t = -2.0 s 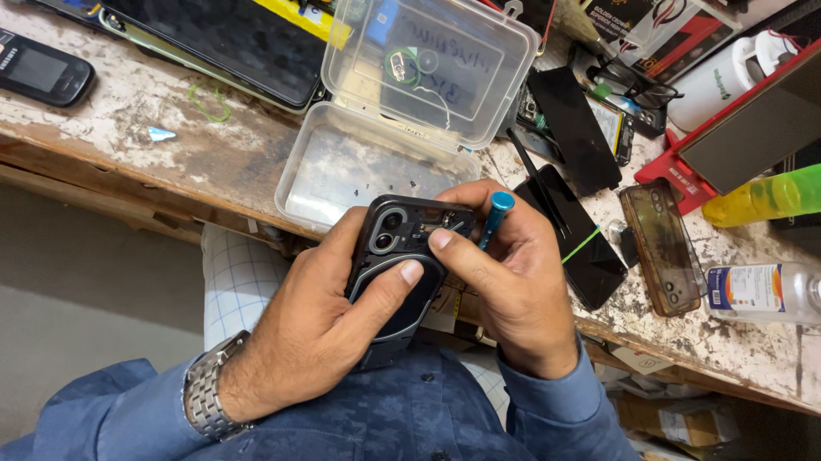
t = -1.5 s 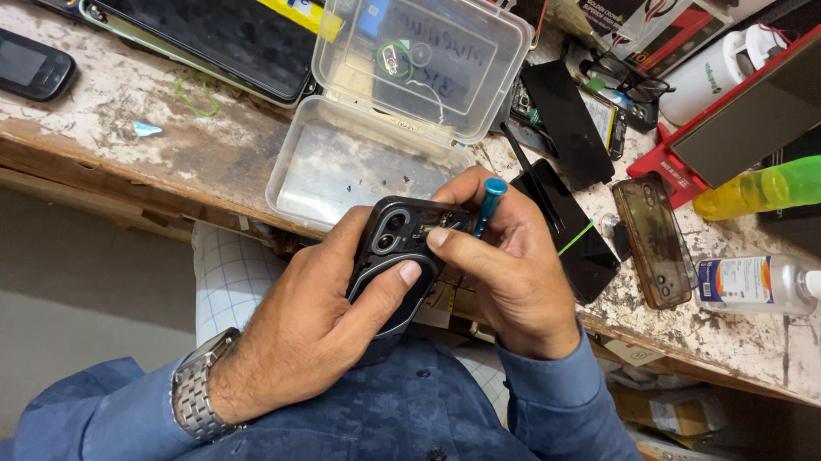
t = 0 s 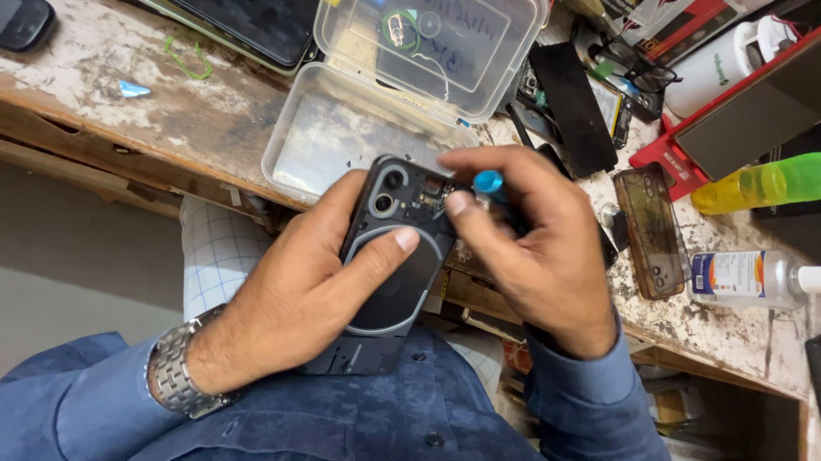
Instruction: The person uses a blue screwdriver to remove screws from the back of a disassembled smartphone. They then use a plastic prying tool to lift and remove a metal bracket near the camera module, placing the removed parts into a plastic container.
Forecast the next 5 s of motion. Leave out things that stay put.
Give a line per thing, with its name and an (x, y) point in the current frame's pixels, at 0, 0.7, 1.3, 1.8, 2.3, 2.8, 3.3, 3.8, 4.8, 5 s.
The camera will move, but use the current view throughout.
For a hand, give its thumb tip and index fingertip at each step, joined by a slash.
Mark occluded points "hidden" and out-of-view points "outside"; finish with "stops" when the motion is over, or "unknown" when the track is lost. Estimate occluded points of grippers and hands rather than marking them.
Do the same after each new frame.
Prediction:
dark smartphone with exposed back: (389, 269) (383, 233) (389, 225) (393, 243) (393, 245) (399, 239) (392, 239) (391, 237) (424, 212) (433, 210)
blue screwdriver: (494, 192) (487, 265) (480, 250) (509, 223) (510, 208) (525, 203) (519, 209) (517, 213) (538, 204) (541, 202)
left hand: (405, 237)/(411, 205) (391, 204)/(393, 147) (405, 198)/(403, 148) (412, 220)/(411, 159) (413, 224)/(412, 163) (386, 214)/(401, 173) (363, 188)/(398, 174) (373, 189)/(395, 169) (375, 234)/(407, 206) (387, 249)/(416, 222)
right hand: (456, 202)/(451, 166) (429, 263)/(437, 280) (426, 258)/(434, 255) (449, 212)/(460, 219) (447, 222)/(455, 214) (469, 194)/(475, 206) (462, 202)/(470, 215) (463, 203)/(471, 216) (497, 180)/(499, 198) (507, 174)/(505, 189)

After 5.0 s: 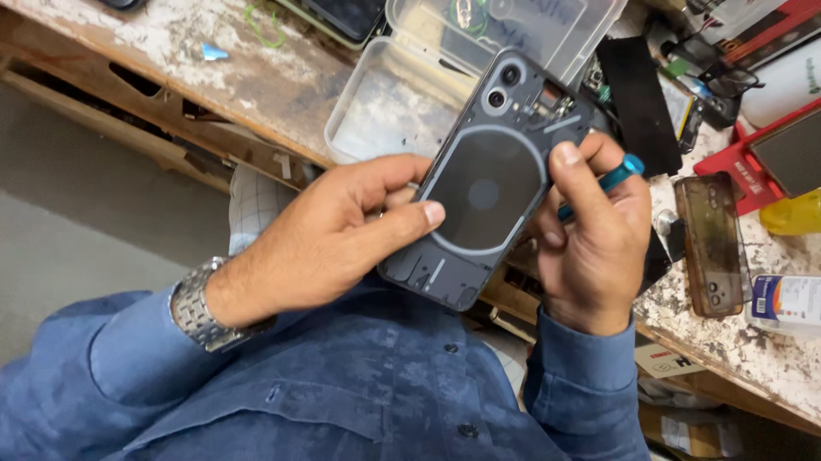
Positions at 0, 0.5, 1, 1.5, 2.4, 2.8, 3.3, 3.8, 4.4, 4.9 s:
dark smartphone with exposed back: (488, 182) (507, 161) (509, 161) (511, 153) (503, 151) (500, 157) (484, 135) (437, 135) (320, 77) (373, 70)
blue screwdriver: (605, 182) (621, 168) (623, 166) (625, 161) (620, 157) (616, 160) (568, 201) (523, 243) (593, 210) (505, 188)
left hand: (438, 215)/(467, 193) (430, 237)/(461, 196) (455, 250)/(463, 206) (436, 260)/(459, 192) (436, 240)/(454, 198) (447, 245)/(454, 209) (439, 227)/(449, 181) (405, 227)/(415, 158) (324, 188)/(322, 93) (370, 169)/(356, 64)
right hand: (570, 150)/(565, 166) (588, 134)/(585, 153) (589, 129)/(584, 152) (593, 125)/(585, 147) (586, 124)/(584, 146) (580, 124)/(583, 147) (517, 189)/(519, 173) (455, 234)/(462, 218) (532, 200)/(541, 186) (478, 218)/(507, 187)

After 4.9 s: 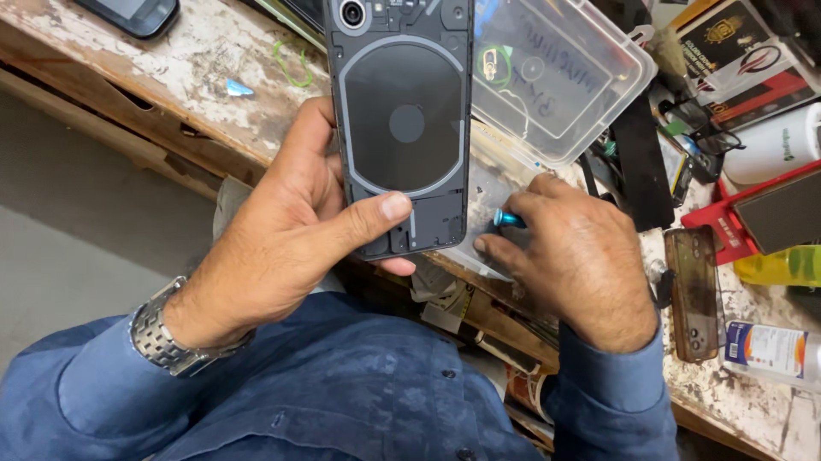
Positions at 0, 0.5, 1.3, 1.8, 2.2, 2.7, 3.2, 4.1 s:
dark smartphone with exposed back: (405, 105) (410, 103) (422, 108) (418, 127) (409, 193) (408, 228) (416, 238) (418, 246)
blue screwdriver: (509, 219) (529, 216) (562, 212) (593, 217) (606, 213) (603, 213) (576, 191) (599, 215)
small grey cover plate: (501, 221) (495, 221) (471, 214) (527, 212) (529, 212) (537, 203) (490, 166) (509, 178)
left hand: (396, 199)/(387, 97) (398, 214)/(392, 97) (388, 236)/(403, 101) (398, 215)/(401, 119) (403, 187)/(417, 153) (412, 213)/(424, 170) (431, 227)/(431, 197) (420, 231)/(434, 177)
right hand: (482, 245)/(511, 217) (497, 228)/(513, 205) (499, 214)/(502, 187) (548, 219)/(544, 186) (562, 212)/(562, 194) (561, 205)/(565, 192) (507, 180)/(522, 141) (537, 192)/(546, 174)

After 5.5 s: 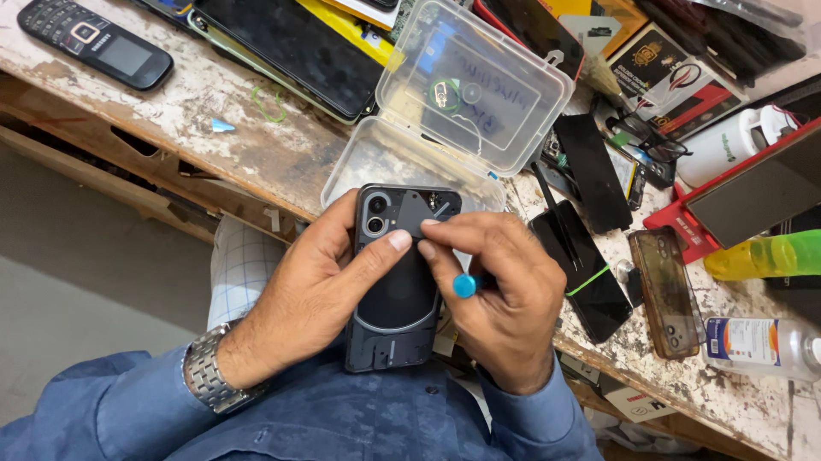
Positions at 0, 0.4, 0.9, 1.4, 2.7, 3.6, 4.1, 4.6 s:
blue screwdriver: (471, 284) (469, 285) (484, 283) (506, 285) (489, 282) (565, 244) (553, 254) (553, 245)
small grey cover plate: (414, 213) (414, 214) (416, 217) (436, 219) (418, 222) (506, 216) (498, 222) (502, 215)
left hand: (399, 240)/(412, 218) (399, 241)/(413, 219) (399, 242)/(415, 215) (401, 240)/(413, 214) (403, 245)/(416, 220) (398, 263)/(408, 213) (402, 265)/(409, 210) (406, 265)/(412, 207)
right hand: (427, 245)/(435, 225) (431, 245)/(442, 221) (437, 247)/(443, 224) (457, 246)/(467, 224) (438, 250)/(446, 225) (520, 230)/(528, 214) (498, 234)/(518, 208) (499, 237)/(523, 201)

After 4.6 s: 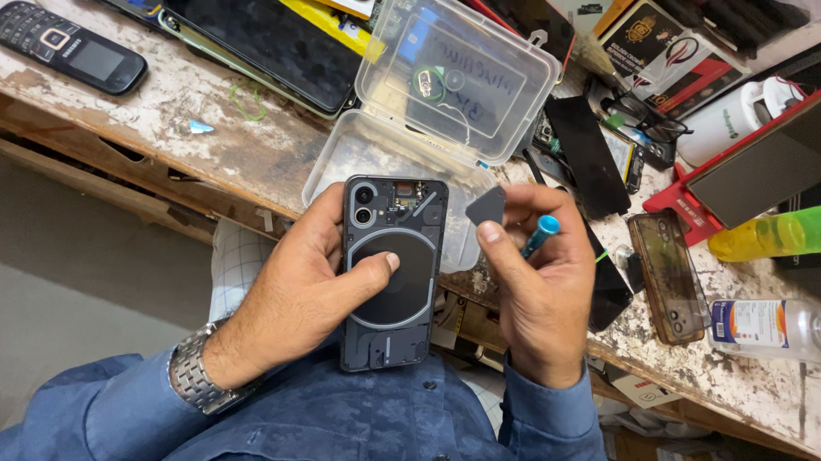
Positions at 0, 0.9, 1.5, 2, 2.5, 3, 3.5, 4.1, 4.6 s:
dark smartphone with exposed back: (391, 274) (393, 272) (390, 273) (390, 274) (383, 281) (378, 282) stops
blue screwdriver: (539, 236) (507, 236) (518, 240) (521, 254) (485, 241) (475, 249) (463, 256) (443, 264) (466, 254)
small grey cover plate: (486, 207) (451, 211) (442, 221) (437, 218) (408, 217) stops
left hand: (390, 263)/(395, 203) (391, 262)/(366, 131) (389, 264)/(374, 145) (388, 263)/(377, 142) (393, 252)/(391, 162) (389, 243)/(391, 170) (391, 243)/(392, 170) (392, 246)/(392, 176) (390, 245)/(387, 186)
right hand: (484, 229)/(507, 192) (464, 221)/(484, 209) (456, 229)/(472, 207) (457, 232)/(467, 204) (431, 223)/(432, 198) (428, 224)/(431, 193) (426, 229)/(426, 196) (441, 232)/(420, 203) (425, 221)/(445, 194)

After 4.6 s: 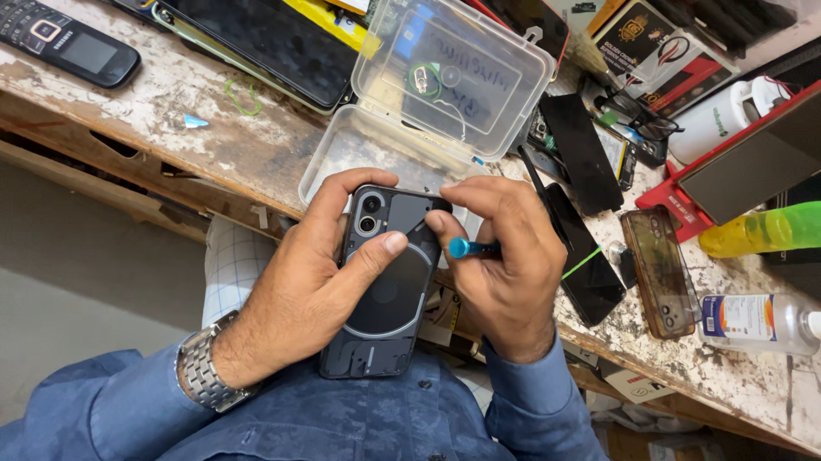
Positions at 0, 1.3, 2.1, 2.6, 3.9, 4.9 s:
dark smartphone with exposed back: (384, 282) (394, 286) (395, 286) (391, 282) (403, 284) (392, 190)
blue screwdriver: (472, 248) (467, 254) (451, 239) (454, 234) (462, 211) (514, 274)
left hand: (396, 239)/(392, 181) (397, 244)/(405, 184) (389, 265)/(405, 181) (388, 234)/(398, 182) (404, 256)/(422, 161) (368, 169)/(358, 71)
right hand: (431, 216)/(451, 189) (425, 231)/(437, 205) (431, 232)/(408, 195) (411, 229)/(426, 192) (431, 221)/(425, 196) (477, 279)/(472, 267)

